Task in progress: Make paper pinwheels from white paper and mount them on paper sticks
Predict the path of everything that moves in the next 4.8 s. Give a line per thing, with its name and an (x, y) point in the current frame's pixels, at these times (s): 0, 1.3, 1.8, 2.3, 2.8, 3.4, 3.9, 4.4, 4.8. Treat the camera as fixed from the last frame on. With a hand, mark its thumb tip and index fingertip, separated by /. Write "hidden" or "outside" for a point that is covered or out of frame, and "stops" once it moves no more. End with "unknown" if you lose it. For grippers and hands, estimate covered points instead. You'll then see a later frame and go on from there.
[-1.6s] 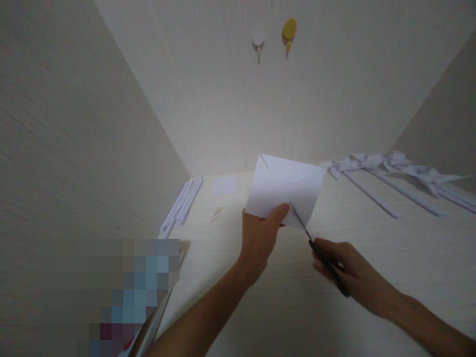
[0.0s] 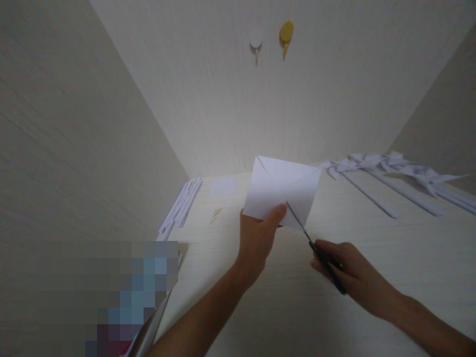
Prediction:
white paper square with diagonal slits: (281, 190) (285, 196) (286, 195) (286, 196) (286, 196) (279, 190) (280, 209) (287, 212) (282, 216)
black-handled scissors: (313, 246) (314, 244) (315, 244) (314, 243) (314, 243) (312, 243) (331, 215) (327, 213) (318, 213)
left hand: (287, 204)/(283, 200) (291, 209)/(287, 211) (291, 209)/(288, 207) (290, 209)/(288, 209) (290, 209)/(287, 209) (282, 203)/(278, 199) (282, 220)/(281, 221) (289, 223)/(287, 216) (287, 228)/(285, 220)
right hand: (307, 264)/(323, 274) (307, 261)/(322, 273) (306, 261)/(323, 272) (308, 260)/(323, 273) (307, 259)/(323, 272) (305, 259)/(321, 270) (307, 227)/(314, 232) (302, 226)/(308, 224) (294, 228)/(296, 221)

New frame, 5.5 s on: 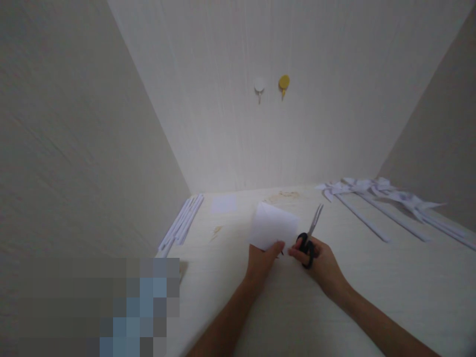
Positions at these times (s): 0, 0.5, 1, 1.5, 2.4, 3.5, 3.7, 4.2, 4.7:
white paper square with diagonal slits: (275, 228) (273, 232) (268, 232) (271, 232) (273, 232) (248, 226) (240, 229) (243, 227) (244, 228)
black-handled scissors: (309, 236) (309, 238) (311, 242) (312, 243) (313, 243) (300, 243) (295, 256) (294, 264) (294, 263)
left hand: (282, 242)/(280, 238) (287, 246)/(284, 248) (284, 242)/(281, 248) (286, 245)/(283, 248) (288, 247)/(284, 245) (267, 231)/(270, 236) (258, 227)/(264, 233) stops
right hand: (289, 250)/(297, 252) (289, 254)/(297, 252) (287, 261)/(297, 255) (288, 263)/(297, 255) (287, 258)/(299, 254) (291, 252)/(296, 262) (289, 264)/(308, 283) (289, 273)/(310, 289) (289, 273)/(310, 289)

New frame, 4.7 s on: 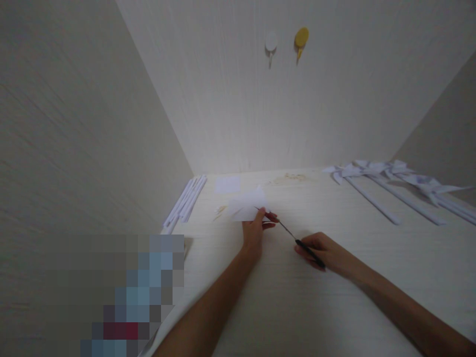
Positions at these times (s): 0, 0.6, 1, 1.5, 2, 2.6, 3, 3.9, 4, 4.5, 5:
white paper square with diagonal slits: (247, 206) (247, 206) (281, 212) (279, 212) (279, 212) (283, 201) (288, 210) (281, 209) (276, 207) stops
black-handled scissors: (297, 241) (303, 229) (319, 217) (317, 220) (323, 214) (341, 213) (330, 211) (325, 212) (323, 212) (314, 221) (316, 219)
left hand: (265, 207)/(269, 212) (268, 208)/(271, 214) (295, 228)/(295, 235) (293, 225)/(293, 233) unknown
right hand: (292, 249)/(313, 264) (294, 243)/(309, 253) (299, 232)/(305, 231) (297, 239)/(304, 234) (301, 230)/(308, 227) (311, 217)/(319, 219) (305, 220)/(313, 221) (300, 226)/(306, 222) (298, 228)/(304, 223) (291, 237)/(298, 232) (292, 235)/(300, 231)

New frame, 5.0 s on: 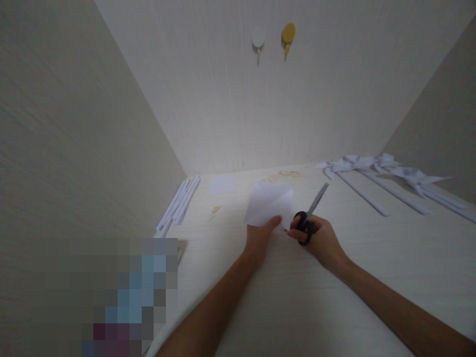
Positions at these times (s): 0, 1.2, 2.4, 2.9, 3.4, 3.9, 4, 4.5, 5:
white paper square with diagonal slits: (269, 205) (273, 206) (240, 205) (241, 205) (241, 205) (241, 205) (240, 205) (242, 204) (273, 209)
black-handled scissors: (308, 215) (311, 215) (290, 237) (290, 237) (290, 237) (290, 237) (290, 237) (293, 227) (310, 211)
left hand: (280, 215)/(271, 204) (286, 221)/(277, 209) (256, 206)/(255, 206) (257, 207)/(255, 205) (257, 206)/(257, 207) (257, 207)/(255, 206) (257, 207)/(255, 206) (260, 208)/(259, 208) (285, 222)/(283, 218)
right hand: (286, 232)/(293, 228) (287, 227)/(297, 227) (284, 245)/(306, 258) (284, 246)/(305, 256) (285, 246)/(304, 255) (285, 246)/(304, 255) (285, 246)/(305, 255) (286, 239)/(302, 248) (291, 225)/(297, 225)

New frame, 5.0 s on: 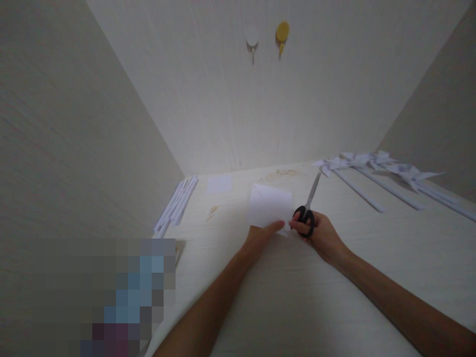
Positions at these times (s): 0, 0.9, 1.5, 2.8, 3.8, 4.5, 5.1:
white paper square with diagonal slits: (270, 207) (270, 206) (269, 207) (266, 206) (269, 206) (270, 210) (241, 206)
black-handled scissors: (307, 208) (306, 211) (308, 207) (306, 211) (304, 215) (305, 215) (288, 231)
left hand: (282, 220)/(280, 217) (283, 221)/(276, 211) (257, 204)/(260, 202) (275, 215)/(267, 204) (278, 215)/(271, 205) (284, 222)/(281, 215) (257, 205)/(255, 206)
right hand: (289, 223)/(294, 223) (287, 231)/(295, 227) (290, 223)/(296, 221) (285, 227)/(292, 224) (282, 230)/(291, 228) (283, 228)/(293, 227) (282, 239)/(299, 252)

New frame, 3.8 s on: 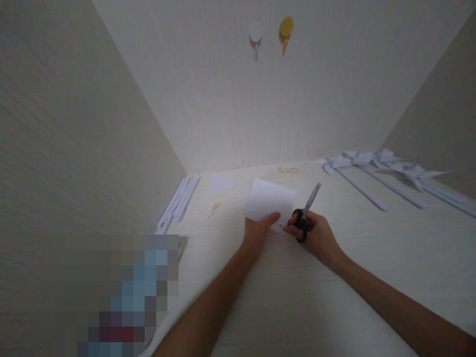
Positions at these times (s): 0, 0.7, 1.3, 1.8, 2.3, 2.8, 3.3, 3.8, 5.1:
white paper square with diagonal slits: (270, 203) (271, 207) (243, 203) (243, 204) (243, 204) (243, 204) (270, 207) (269, 208) (280, 200)
black-handled scissors: (305, 212) (306, 212) (289, 228) (290, 234) (290, 234) (292, 220) (307, 210) (306, 210) (316, 206)
left hand: (279, 212)/(273, 202) (285, 219)/(282, 212) (258, 202)/(256, 203) (259, 202)/(257, 204) (260, 203)/(257, 204) (261, 204)/(259, 205) (286, 220)/(284, 216) (285, 220)/(282, 216) (280, 214)/(280, 213)
right hand: (283, 227)/(292, 225) (284, 225)/(294, 225) (283, 236)/(299, 249) (284, 244)/(304, 254) (284, 243)/(303, 253) (286, 233)/(299, 242) (287, 230)/(294, 225) (288, 229)/(294, 225) (293, 217)/(302, 220)

